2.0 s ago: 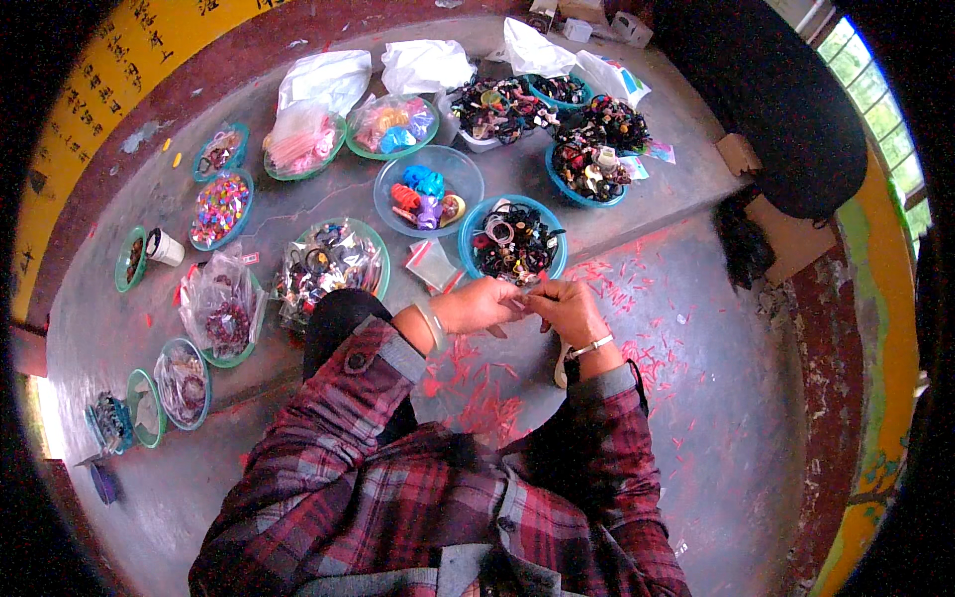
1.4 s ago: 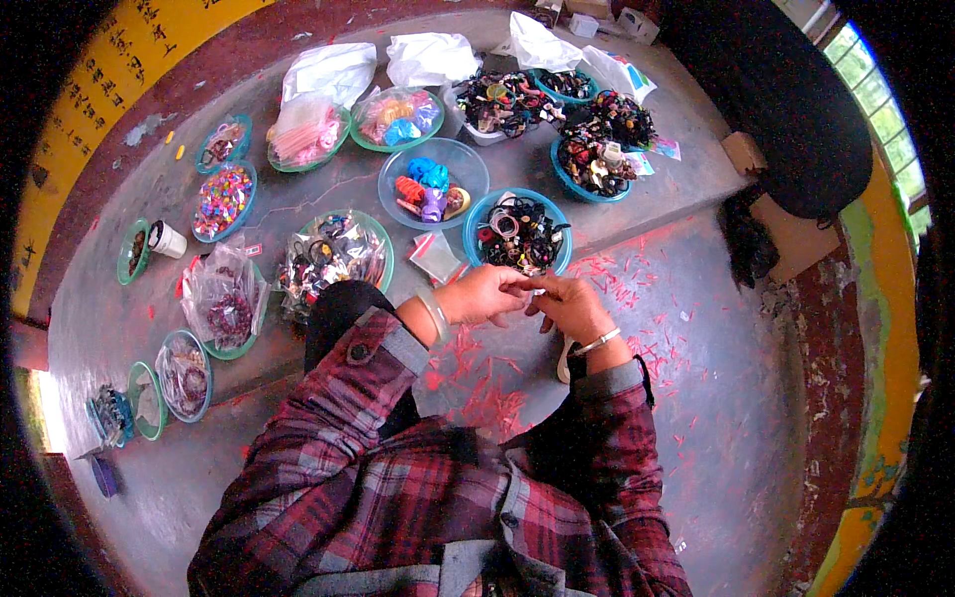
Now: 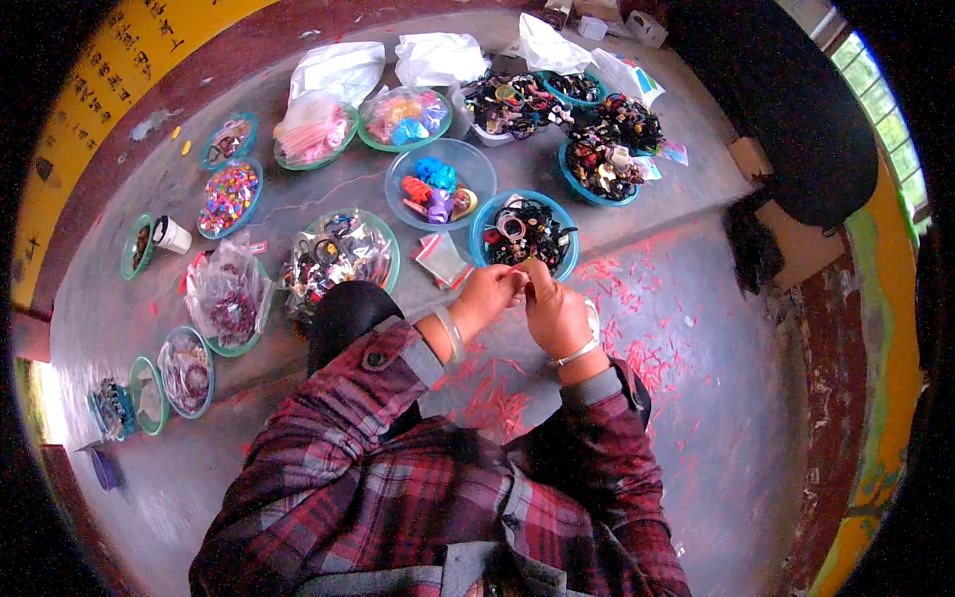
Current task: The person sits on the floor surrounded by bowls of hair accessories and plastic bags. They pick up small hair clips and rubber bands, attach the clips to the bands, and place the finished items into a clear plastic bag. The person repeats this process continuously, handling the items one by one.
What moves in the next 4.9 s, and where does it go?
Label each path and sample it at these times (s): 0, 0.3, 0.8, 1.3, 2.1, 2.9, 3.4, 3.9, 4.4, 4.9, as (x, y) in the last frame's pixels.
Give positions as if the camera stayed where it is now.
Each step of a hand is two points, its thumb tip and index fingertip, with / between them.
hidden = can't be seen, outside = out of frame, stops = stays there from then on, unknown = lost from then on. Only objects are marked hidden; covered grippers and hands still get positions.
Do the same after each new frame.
small clear plastic bag: (521, 284) (498, 234) (492, 219) (495, 218) (495, 223) (507, 234) (519, 264) (522, 272) (522, 279) (519, 284)
black hair tie with charm: hidden hidden hidden (526, 260) (556, 246) (559, 247) (527, 257) (527, 264) (531, 266) (527, 274)
left hand: (524, 275)/(527, 285) (486, 222)/(497, 228) (472, 210)/(482, 211) (479, 212)/(489, 214) (481, 211)/(491, 217) (500, 229)/(507, 239) (514, 256)/(512, 256) (520, 262)/(523, 260) (527, 265)/(539, 266) (526, 262)/(537, 267)
right hand: (533, 291)/(529, 270) (568, 251)/(567, 239) (534, 248)/(533, 253) (521, 246)/(525, 251) (570, 235)/(557, 222) (571, 236)/(562, 228) (537, 257)/(534, 241) (537, 261)/(534, 252) (545, 262)/(542, 251) (542, 268)/(535, 255)

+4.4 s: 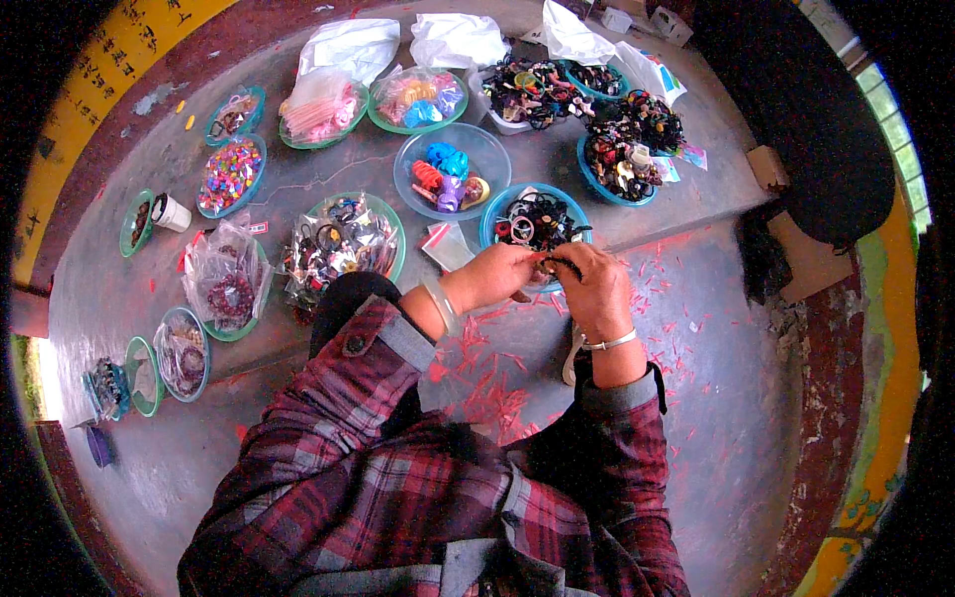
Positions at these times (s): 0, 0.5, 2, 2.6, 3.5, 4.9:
small clear plastic bag: (534, 281) (531, 286) (533, 281) (535, 283) (538, 258) (535, 236)
left hand: (540, 266)/(553, 268) (540, 263)/(551, 269) (536, 258)/(553, 263) (541, 267)/(551, 271) (528, 230)/(554, 239) (513, 218)/(529, 222)
right hand: (561, 266)/(558, 254) (557, 272)/(551, 258) (566, 277)/(565, 268) (571, 271)/(570, 262) (596, 258)/(589, 241) (561, 251)/(558, 242)

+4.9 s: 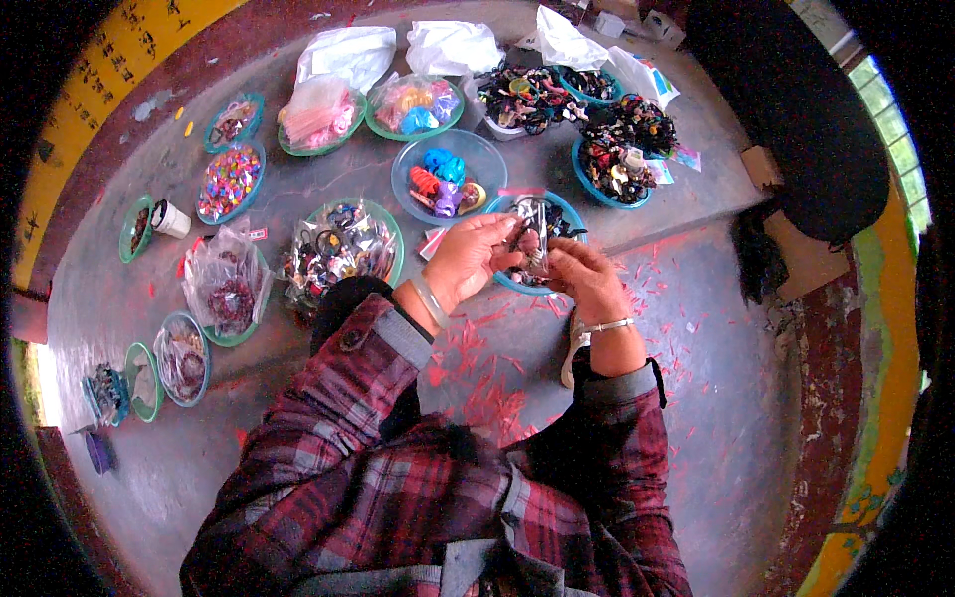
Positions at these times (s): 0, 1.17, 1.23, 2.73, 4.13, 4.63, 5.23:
small clear plastic bag: (531, 239) (550, 247) (550, 247) (545, 250) (535, 266) stops
left hand: (509, 221)/(525, 225) (532, 242)/(550, 244) (534, 243)/(550, 243) (519, 231)/(536, 232) (537, 266)/(545, 261) (533, 267)/(545, 258) (530, 273)/(541, 267)
right hand: (557, 253)/(553, 244) (564, 249)/(563, 243) (564, 249)/(563, 244) (569, 248)/(568, 246) (543, 264)/(549, 261) stops

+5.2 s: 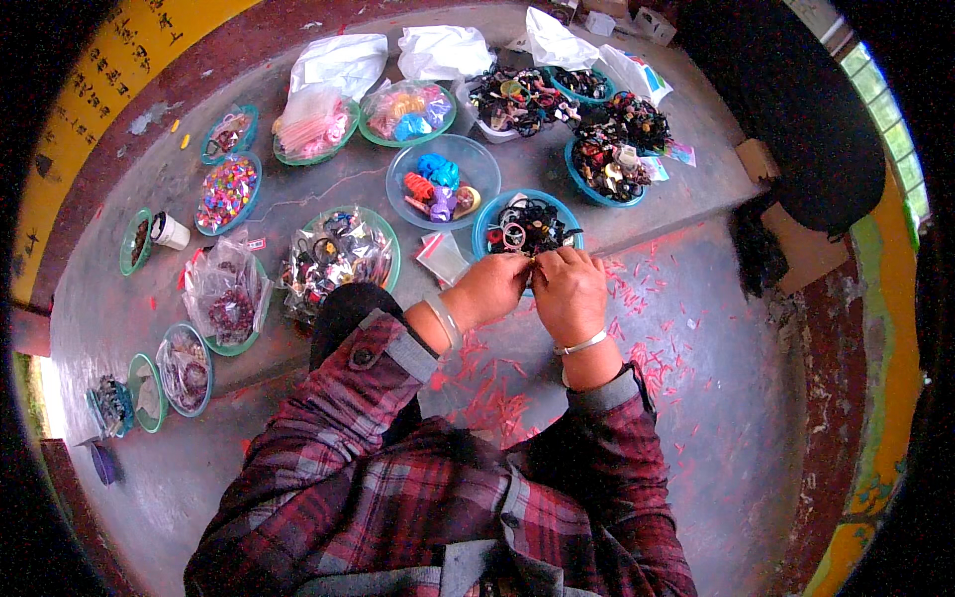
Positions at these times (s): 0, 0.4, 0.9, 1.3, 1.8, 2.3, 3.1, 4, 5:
left hand: (525, 274)/(536, 268) (527, 273)/(532, 270) (524, 276)/(534, 269) (530, 259)/(538, 257) (526, 245)/(537, 246) (520, 244)/(539, 242) (528, 261)/(539, 254) (533, 259)/(540, 257) (535, 270)/(544, 256)
right hand: (540, 272)/(545, 266) (541, 271)/(545, 264) (542, 271)/(546, 265) (549, 259)/(553, 250) (567, 255)/(569, 248) (547, 257)/(548, 243) (542, 262)/(545, 252) stops

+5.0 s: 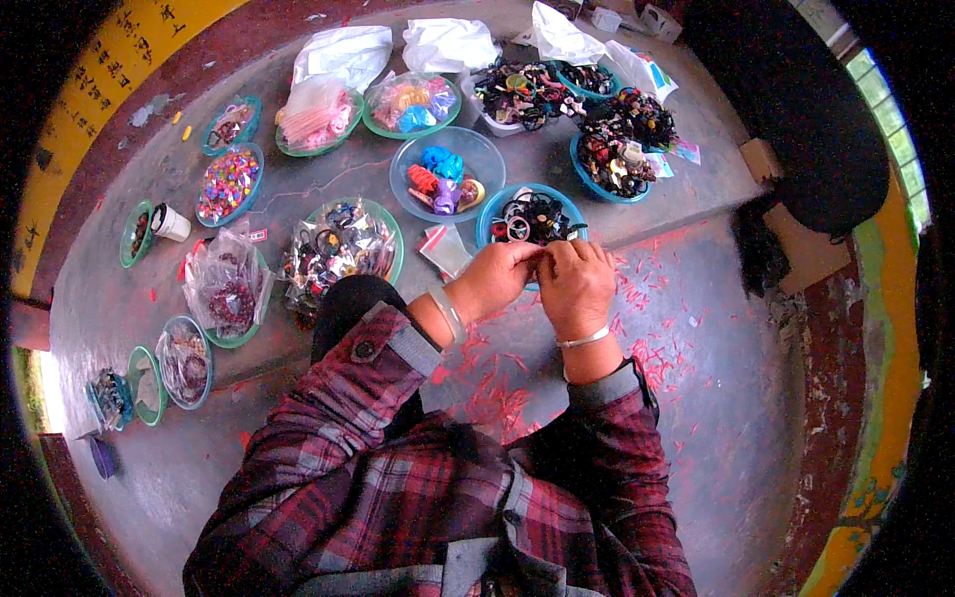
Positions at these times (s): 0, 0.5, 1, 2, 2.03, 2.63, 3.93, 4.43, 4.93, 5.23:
small clear plastic bag: (536, 266) (537, 267) (528, 264) (516, 293) (517, 294) (521, 300) (528, 306) (555, 264) (544, 266) (546, 267)
black hair tie with charm: (533, 279) (532, 279) (524, 273) (515, 301) (516, 302) (519, 306) (526, 312) (552, 281) (543, 278) (543, 279)
thin red peel-off strip: (557, 248) (561, 248) (667, 303) (638, 441) (638, 442) hidden hidden hidden hidden hidden
left hand: (540, 264)/(549, 250) (538, 248)/(546, 255) (518, 236)/(527, 240) (513, 262)/(522, 265) (514, 263)/(523, 266) (519, 270)/(527, 273) (522, 274)/(531, 277) (532, 235)/(546, 238) (529, 232)/(538, 225) (534, 243)/(543, 244)
right hand: (549, 258)/(555, 252) (577, 244)/(572, 244) (687, 307)/(686, 303) (626, 455)/(636, 446) (626, 456)/(636, 446) (648, 465)/(647, 458) (658, 438)/(655, 433) (582, 271)/(584, 247) (570, 256)/(569, 254) (571, 257)/(569, 256)

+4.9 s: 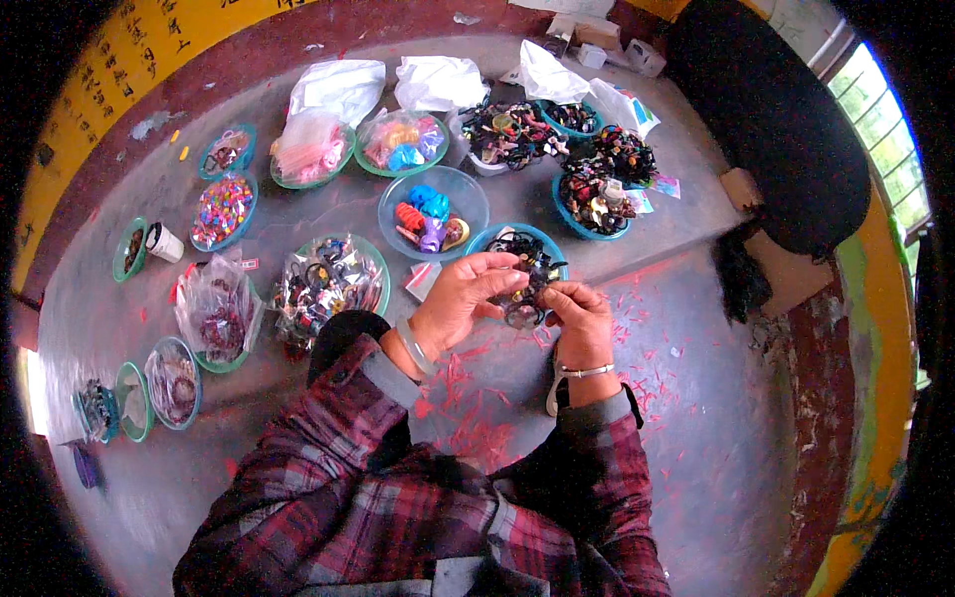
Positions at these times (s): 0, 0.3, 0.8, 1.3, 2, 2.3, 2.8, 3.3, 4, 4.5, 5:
left hand: (509, 271)/(518, 264) (514, 282)/(523, 282) (510, 282)/(523, 281) (507, 278)/(521, 274) (506, 279)/(517, 272) (510, 274)/(518, 266) (515, 277)/(521, 284) (521, 287)/(527, 293) (514, 277)/(520, 260) (521, 307)/(521, 303) (517, 288)/(521, 291)
right hand: (548, 293)/(547, 291) (549, 294)/(548, 293) (545, 299)/(544, 290) (553, 299)/(546, 286) (553, 298)/(546, 296) (549, 299)/(544, 295) (556, 289)/(556, 272) (539, 295)/(537, 291) (558, 293)/(556, 287) (544, 306)/(541, 299) (557, 300)/(554, 292)

